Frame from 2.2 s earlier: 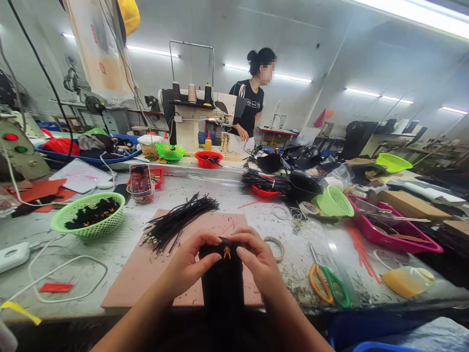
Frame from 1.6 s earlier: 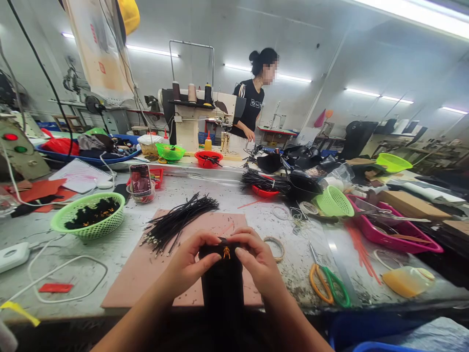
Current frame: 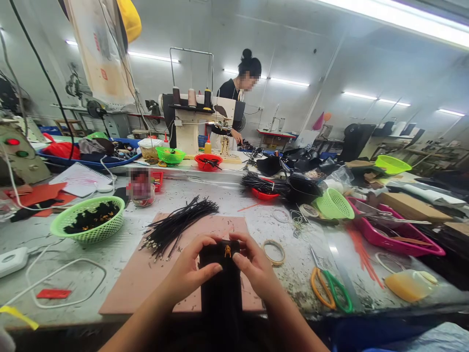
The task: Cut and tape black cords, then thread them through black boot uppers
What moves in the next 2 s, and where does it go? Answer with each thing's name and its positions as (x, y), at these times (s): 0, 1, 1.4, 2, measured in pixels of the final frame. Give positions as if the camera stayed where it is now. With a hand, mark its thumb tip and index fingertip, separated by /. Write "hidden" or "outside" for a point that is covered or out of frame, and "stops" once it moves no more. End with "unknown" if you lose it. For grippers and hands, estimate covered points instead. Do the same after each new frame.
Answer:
black boot upper: (221, 280) (219, 254) (228, 257) (232, 258)
left hand: (220, 264)/(218, 249) (229, 256)/(206, 229) (221, 238)/(207, 218) (218, 222)/(216, 211)
right hand: (234, 255)/(229, 238) (242, 262)/(237, 230) (242, 281)/(244, 227) (239, 291)/(244, 229)

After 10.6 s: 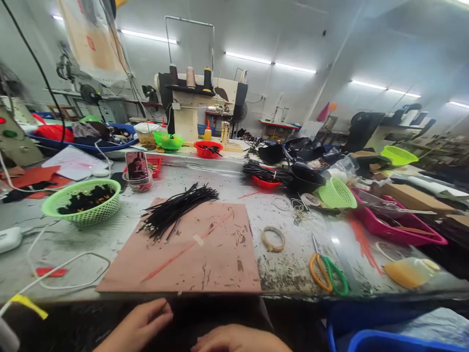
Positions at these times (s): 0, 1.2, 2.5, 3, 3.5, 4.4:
scissors with orange and green handles: (323, 265) (278, 248) (237, 203) (237, 204) (237, 206) (238, 209)
black cord: hidden (202, 265) (194, 258) (194, 260) (197, 259) (201, 252)
left hand: (179, 308)/(169, 321) (193, 270)/(194, 283) unknown
right hand: outside (266, 258)/(269, 235) (238, 214)/(239, 201) (239, 213)/(239, 200) (239, 214)/(239, 202) (239, 218)/(243, 206)

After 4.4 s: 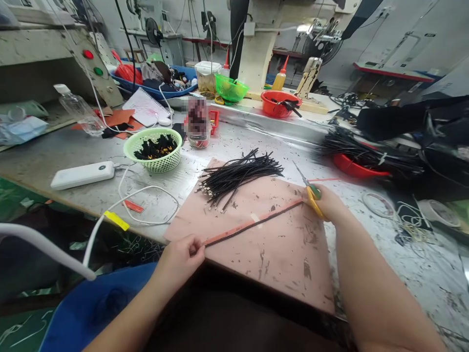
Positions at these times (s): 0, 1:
scissors with orange and green handles: (311, 192) (439, 293)
black cord: (253, 225) (297, 217)
left hand: (202, 249)/(201, 255) (295, 231)/(283, 233)
right hand: (303, 200)/(310, 186) (339, 238)/(338, 236)

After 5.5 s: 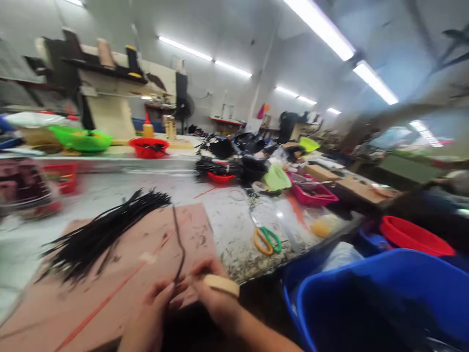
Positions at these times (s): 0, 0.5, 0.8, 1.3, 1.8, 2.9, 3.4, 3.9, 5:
roll of masking tape: (221, 286) (203, 306) (201, 305) (202, 301) (203, 300) (203, 300) (207, 299) stops
black cord: (181, 248) (179, 257) (179, 256) (179, 254) (177, 256) (178, 252) (186, 255) (196, 261) (213, 284)
left hand: (177, 286)/(169, 293) (173, 298)/(169, 306) (173, 297)/(170, 306) (174, 297)/(172, 304) (169, 293)/(165, 302) (172, 297)/(173, 302) (173, 295)/(169, 309) (176, 297)/(173, 308) (177, 302)/(176, 316)
right hand: (185, 288)/(191, 281) (177, 302)/(189, 291) (176, 301)/(188, 290) (178, 298)/(189, 289) (179, 296)/(189, 288) (177, 294)/(187, 288) (179, 296)/(178, 296) (180, 293)/(180, 300) (180, 301)/(172, 314)

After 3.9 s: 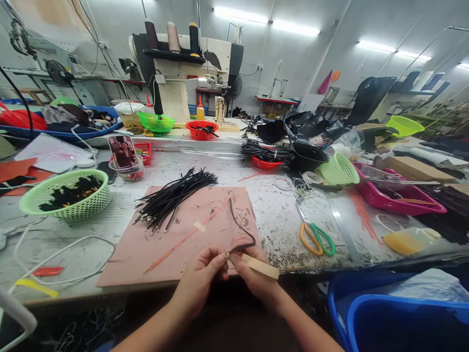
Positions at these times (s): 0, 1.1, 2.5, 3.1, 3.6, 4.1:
scissors with orange and green handles: (311, 232) (311, 232) (311, 232) (311, 232) (306, 229) (237, 210)
roll of masking tape: (260, 267) (260, 266) (265, 262) (281, 224) (284, 228) (284, 228)
black cord: (245, 232) (262, 256) (244, 268) (230, 252) (227, 255) (214, 267)
left hand: (229, 255)/(225, 262) (231, 259)/(227, 269) (230, 259)/(219, 273) (223, 249)/(220, 253) (222, 246)/(214, 250) (208, 245)/(200, 249)
right hand: (231, 253)/(231, 258) (231, 259)/(225, 266) (236, 254)/(229, 256) (286, 222)/(285, 222) (299, 235)/(303, 219) (240, 226)/(235, 203)

